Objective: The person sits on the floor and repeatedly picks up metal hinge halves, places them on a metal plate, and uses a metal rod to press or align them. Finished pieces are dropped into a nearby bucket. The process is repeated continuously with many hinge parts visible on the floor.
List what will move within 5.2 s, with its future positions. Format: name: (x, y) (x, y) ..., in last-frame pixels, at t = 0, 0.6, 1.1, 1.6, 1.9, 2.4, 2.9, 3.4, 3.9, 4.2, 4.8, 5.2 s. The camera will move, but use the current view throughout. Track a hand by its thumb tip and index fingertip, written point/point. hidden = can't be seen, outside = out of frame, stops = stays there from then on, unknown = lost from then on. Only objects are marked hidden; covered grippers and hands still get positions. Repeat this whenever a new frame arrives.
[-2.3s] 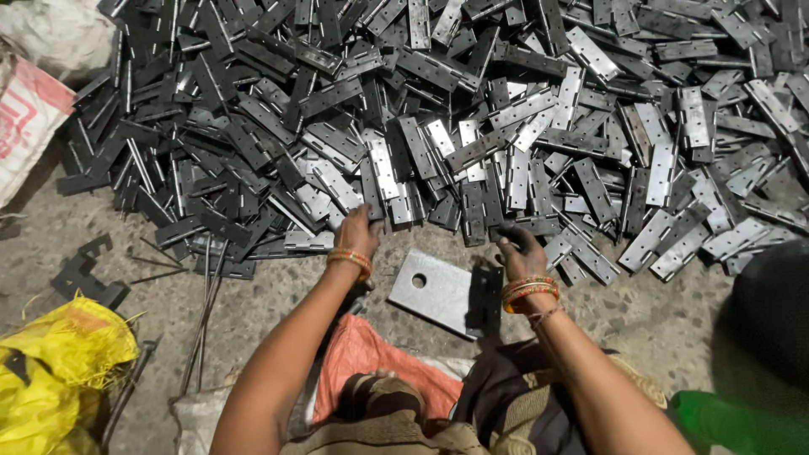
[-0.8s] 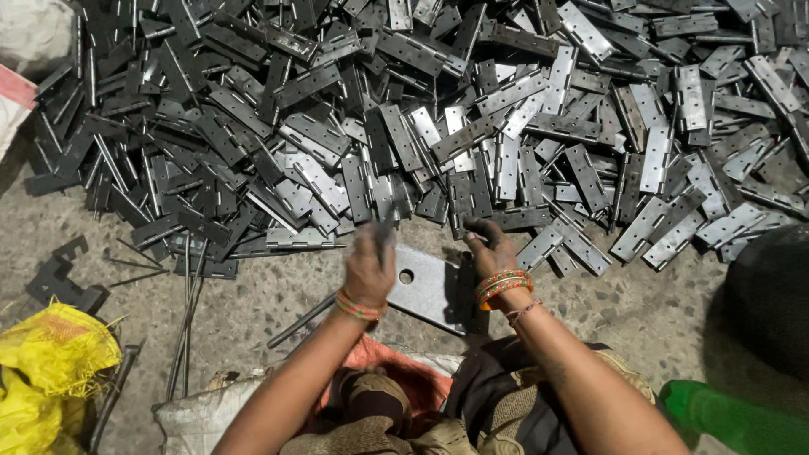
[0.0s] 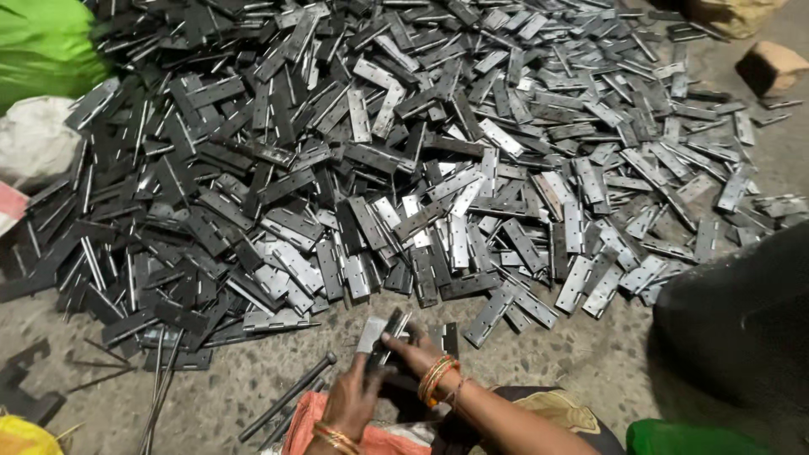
steel butt hinge: (389, 341) (385, 350) (388, 351) (378, 282) (385, 341) (402, 325) (420, 316) (404, 325) (393, 326) stops
thick metal rod with a bolt head: (288, 397) (288, 397) (288, 397) (288, 397) (288, 397) (288, 397) (288, 397) (292, 398) (308, 384) (250, 283) (342, 327) (364, 335)
left hand: (381, 370)/(371, 357) (364, 369)/(359, 363) (370, 366)/(371, 366) (371, 307)/(372, 305) (375, 355)/(372, 368) (381, 344)/(386, 345) (260, 384)/(258, 376) (260, 426)/(263, 412) (299, 392)/(293, 391) (248, 350)/(250, 333) (329, 346)/(331, 334) (342, 363)/(346, 334)
right hand: (387, 339)/(398, 327) (388, 342)/(401, 329) (392, 342)/(396, 340) (479, 279)/(473, 281) (463, 283)/(462, 284) (410, 304)/(412, 309) (417, 311)/(426, 303) (405, 324)/(408, 309) (391, 331)/(391, 311) (387, 332)/(384, 312) (388, 333)/(383, 314) (392, 335)/(387, 320)

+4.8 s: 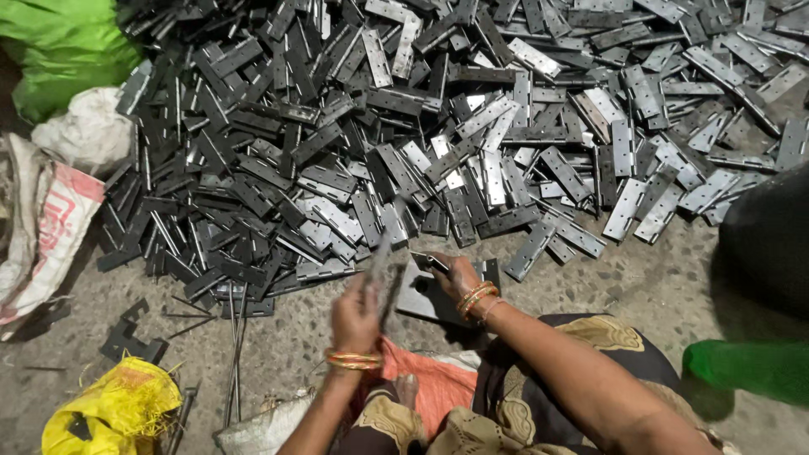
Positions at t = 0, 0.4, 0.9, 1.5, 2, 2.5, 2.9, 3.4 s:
steel butt hinge: (430, 264) (432, 266) (435, 267) (435, 267) (439, 274) (436, 276) (437, 273) (446, 268)
thick metal rod with a bolt head: (380, 259) (400, 263) (334, 222) (378, 244) (416, 278) (412, 280) (372, 248) (378, 287)
left hand: (374, 283)/(376, 272) (387, 296)/(389, 270) (343, 281)/(338, 259) (371, 283)/(366, 264) (403, 302)/(399, 288) (402, 304)/(400, 293) (374, 295)/(369, 274) (373, 309)/(370, 303)
right hand: (431, 271)/(425, 253) (435, 273)/(429, 259) (436, 271)/(429, 254) (437, 272)/(432, 254) (437, 279)/(430, 265) (438, 278)/(428, 263) (436, 276)/(433, 262) (439, 268)/(441, 257)

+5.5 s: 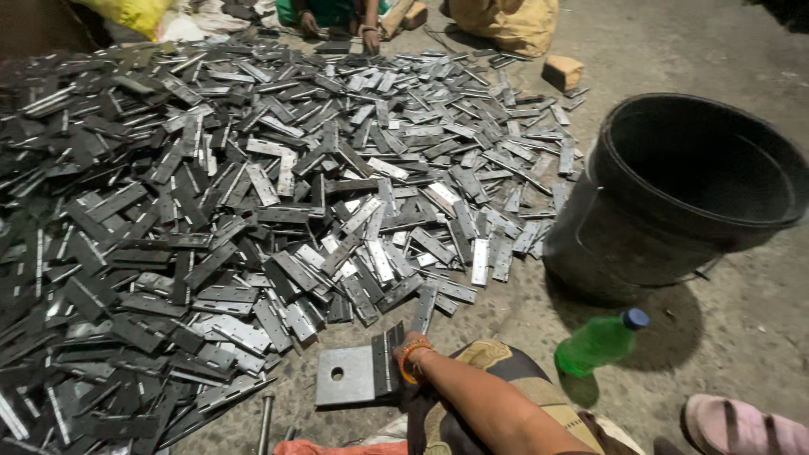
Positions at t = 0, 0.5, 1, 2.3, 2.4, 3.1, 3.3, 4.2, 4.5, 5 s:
dark steel hinge: (383, 365) (487, 220) hidden hidden hidden hidden hidden hidden hidden hidden
steel butt hinge: (396, 350) (509, 216) hidden hidden hidden hidden hidden hidden hidden hidden
steel butt hinge: hidden hidden hidden (304, 315) (304, 313) (299, 326) (278, 309) (373, 357) (373, 344) (371, 342)
right hand: (384, 350)/(400, 347) (509, 225)/(522, 229) (494, 221)/(493, 207) (385, 320)/(384, 311) (384, 320)/(383, 311) (380, 325)/(380, 315) (379, 327)/(378, 317) (373, 341)/(374, 343) (379, 334)/(372, 347) (380, 332)/(372, 350)

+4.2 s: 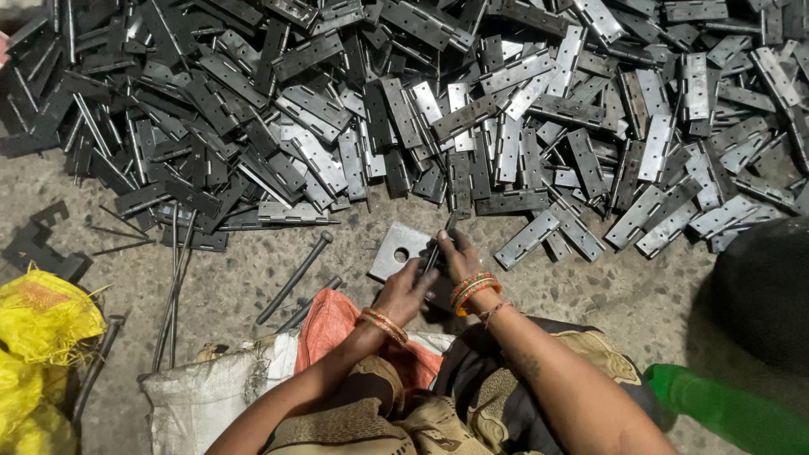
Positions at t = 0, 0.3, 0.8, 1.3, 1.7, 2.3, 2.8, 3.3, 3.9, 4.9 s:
steel butt hinge: (436, 254) (444, 248) (444, 251) (436, 253) (429, 253) (409, 238) (413, 242) (422, 242) (434, 258) (441, 266)
left hand: (434, 275)/(426, 262) (438, 270)/(429, 260) (436, 272)/(427, 252) (414, 262)/(407, 246) (416, 255)/(417, 246) (400, 247)/(398, 251) (401, 255)/(400, 263) (398, 261)/(402, 269) (376, 265)/(379, 275) (353, 186)/(323, 166)
right hand: (442, 233)/(441, 230) (454, 234)/(439, 240) (457, 237)/(438, 247) (459, 235)/(459, 233) (462, 226)/(465, 229) (497, 211)/(499, 210) (493, 211)/(495, 209) (431, 243)/(440, 232) (444, 248)/(454, 240) (470, 238)/(477, 222)

